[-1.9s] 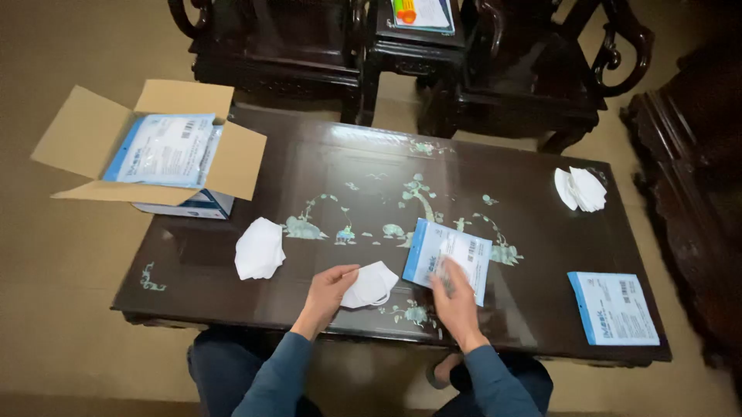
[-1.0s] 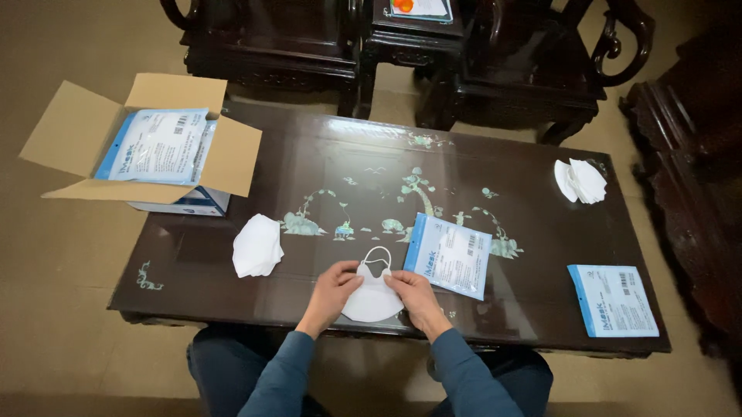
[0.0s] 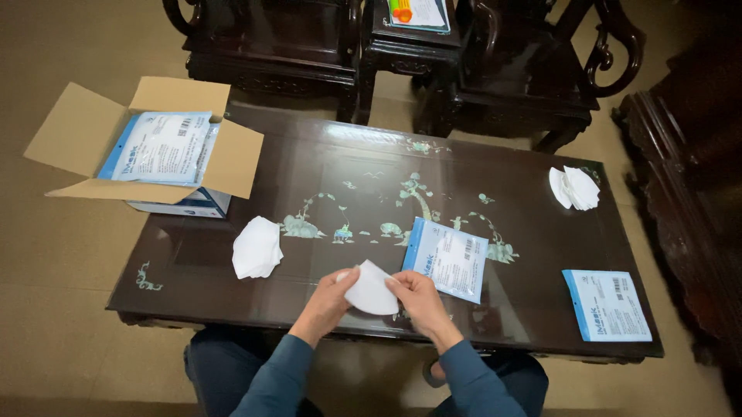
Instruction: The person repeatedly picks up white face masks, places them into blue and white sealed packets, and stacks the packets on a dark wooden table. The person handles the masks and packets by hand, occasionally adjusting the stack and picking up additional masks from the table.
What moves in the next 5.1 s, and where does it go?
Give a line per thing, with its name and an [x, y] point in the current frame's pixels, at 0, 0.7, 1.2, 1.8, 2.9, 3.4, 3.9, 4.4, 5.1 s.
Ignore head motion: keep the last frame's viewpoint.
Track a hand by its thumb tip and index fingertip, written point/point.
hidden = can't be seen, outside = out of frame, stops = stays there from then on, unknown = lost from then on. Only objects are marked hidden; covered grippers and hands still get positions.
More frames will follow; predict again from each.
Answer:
blue and white mask packet: [446, 259] [446, 258] [416, 260] [408, 265] [391, 276] [392, 278] [391, 280] [392, 280] [397, 285]
white folded face mask: [371, 290] [356, 288] [372, 285] [372, 285] hidden hidden hidden hidden hidden
left hand: [365, 269]/[371, 273] [353, 274]/[356, 277] [371, 271]/[377, 273] [373, 273]/[375, 283] [384, 267]/[377, 270] [382, 273]/[369, 275] [376, 276]/[360, 272] [375, 277]/[375, 279] [383, 284]/[376, 278]
right hand: [389, 282]/[388, 283] [407, 255]/[428, 257] [391, 292]/[395, 290] [391, 292]/[391, 294] [417, 269]/[417, 262] [419, 271]/[419, 264] [419, 271]/[419, 265] [420, 272]/[418, 268] [412, 286]/[417, 274]

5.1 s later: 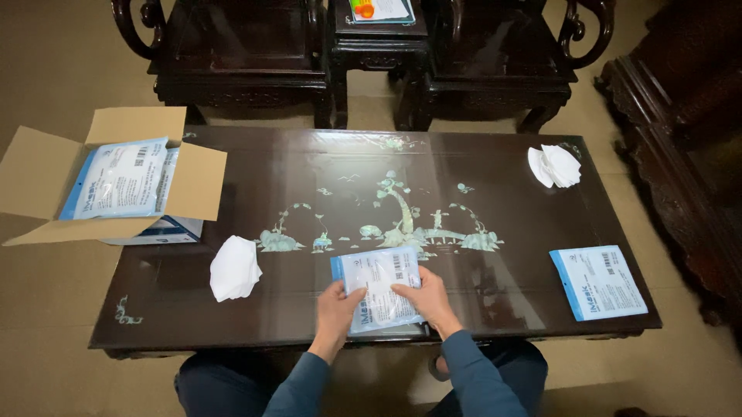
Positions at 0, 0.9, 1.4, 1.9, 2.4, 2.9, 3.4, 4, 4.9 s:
blue and white mask packet: [378, 290] [362, 277] [368, 283] [382, 254] [384, 260] [397, 257] stops
white folded face mask: [234, 269] [234, 269] [234, 269] [234, 269] [234, 269] [234, 269] [234, 269] [231, 265] [344, 277]
left hand: [364, 290]/[357, 284] [341, 272]/[328, 260] [344, 271]/[321, 246] [342, 278]/[326, 261] [347, 291]/[338, 272] [334, 283]/[326, 267] [251, 267]/[219, 252] [239, 269]/[221, 255] [326, 282]/[335, 275]
right hand: [394, 287]/[399, 274] [359, 319]/[367, 278] [388, 288]/[376, 282] [414, 278]/[398, 255] [385, 280]/[396, 252] [403, 281]/[412, 258] [410, 280]/[416, 262] [410, 281]/[416, 263] [356, 299]/[353, 302]

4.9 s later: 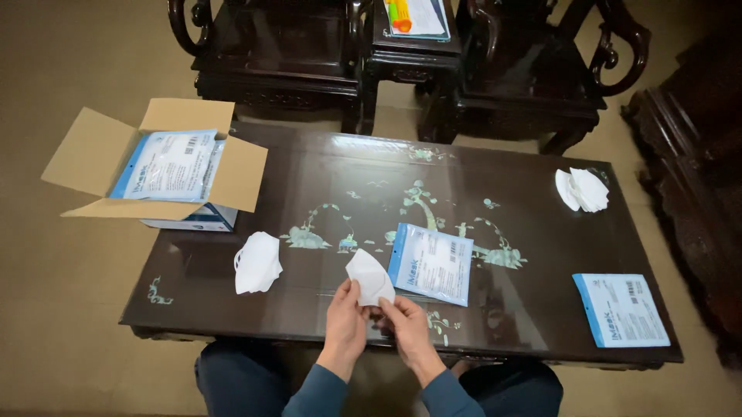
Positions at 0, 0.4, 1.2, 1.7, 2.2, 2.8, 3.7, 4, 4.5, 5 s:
white folded face mask: [370, 278] [380, 269] [376, 274] [378, 276] [373, 292] [364, 278] [355, 286] stops
left hand: [353, 282]/[361, 276] [357, 267]/[360, 264] [368, 286]/[366, 272] [369, 294]/[368, 281] [370, 295]/[366, 289] [354, 275]/[357, 274] [354, 280]/[357, 282] stops
right hand: [381, 301]/[377, 304] [403, 275]/[400, 271] [382, 289]/[383, 276] [389, 294]/[387, 279] [390, 293]/[388, 301] [396, 281]/[385, 288] [408, 260]/[414, 250] [389, 263]/[410, 258] [400, 270]/[408, 273] [411, 282]/[412, 274]

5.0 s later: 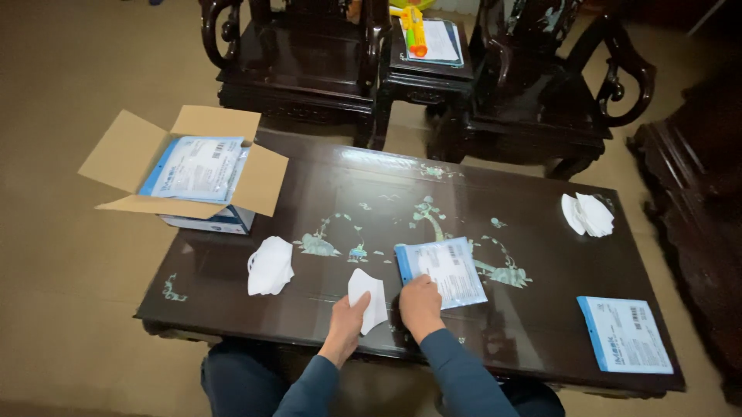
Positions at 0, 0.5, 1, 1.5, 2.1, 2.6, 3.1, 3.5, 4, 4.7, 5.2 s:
blue and white mask packet: [442, 275] [441, 278] [426, 284] [421, 293] [410, 296] [398, 301] [399, 304] [406, 303] [408, 306] [394, 295] [394, 300]
white folded face mask: [368, 300] [394, 288] [389, 290] [396, 289] hidden hidden hidden hidden hidden hidden hidden
left hand: [368, 294]/[367, 291] [397, 285]/[397, 288] [391, 289]/[394, 297] [400, 283]/[409, 287] [393, 289]/[390, 290] [397, 293]/[391, 292] [388, 300]/[383, 301] [398, 303]/[396, 307] [400, 305]/[395, 304] [390, 309]/[372, 279] [384, 301]/[365, 271]
right hand: [417, 297]/[419, 289] [421, 299]/[423, 299] [408, 305]/[411, 312] [401, 313]/[403, 318] [438, 299]/[439, 294] [424, 303]/[423, 304] [424, 306]/[424, 307] [423, 311]/[423, 298] [422, 314]/[423, 301] [398, 316]/[404, 288] [384, 348]/[398, 296]

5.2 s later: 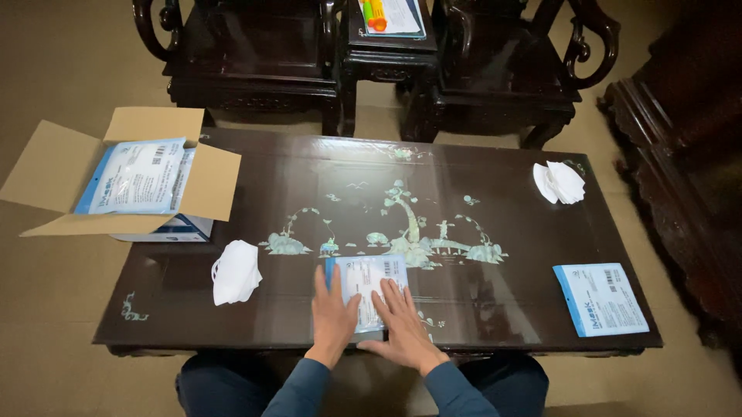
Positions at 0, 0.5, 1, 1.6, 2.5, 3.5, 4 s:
blue and white mask packet: [368, 293] [388, 290] [374, 288] [399, 266] stops
left hand: [358, 294]/[335, 266] [370, 287]/[341, 253] [335, 273]/[330, 253] [330, 290]/[324, 268] [317, 281]/[310, 265] [243, 271]/[243, 262] [243, 267]/[242, 262]
right hand: [360, 343]/[370, 289] [396, 304]/[392, 296] [394, 321]/[379, 286] [391, 286]/[394, 263] [422, 290]/[430, 268] [423, 288]/[436, 270] [423, 289]/[436, 271]

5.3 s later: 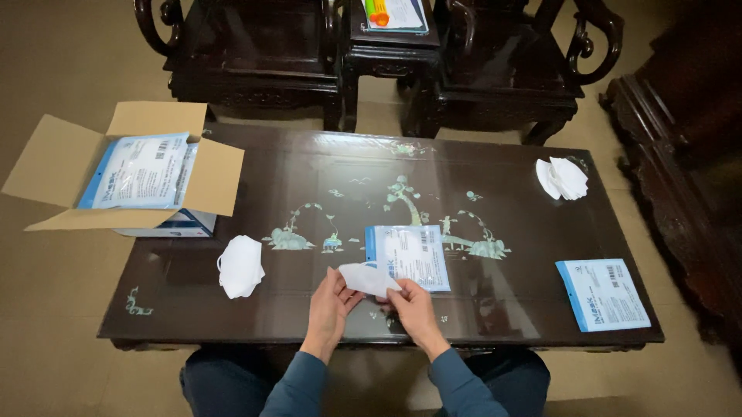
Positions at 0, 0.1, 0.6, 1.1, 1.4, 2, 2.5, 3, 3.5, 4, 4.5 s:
white folded face mask: [369, 279] [368, 282] [363, 283] [363, 280] [364, 284] [364, 295] [354, 282] [363, 302] [342, 289] [354, 269] [365, 267]
left hand: [330, 270]/[351, 266] [338, 268]/[354, 272] [350, 283]/[339, 275] [355, 299]/[351, 281] [363, 303]/[355, 281] [355, 295]/[354, 293] [346, 285]/[349, 280] [366, 291]/[371, 288] [338, 278]/[344, 280] [352, 259]/[357, 266] [366, 258]/[369, 262]
right hand: [388, 292]/[386, 289] [388, 290]/[386, 286] [382, 284]/[385, 281] [378, 303]/[378, 280] [375, 297]/[377, 277] [374, 294]/[376, 292] [380, 284]/[371, 287] [371, 285]/[364, 284] [371, 270]/[388, 259] [378, 276]/[387, 263] [389, 278]/[388, 277]

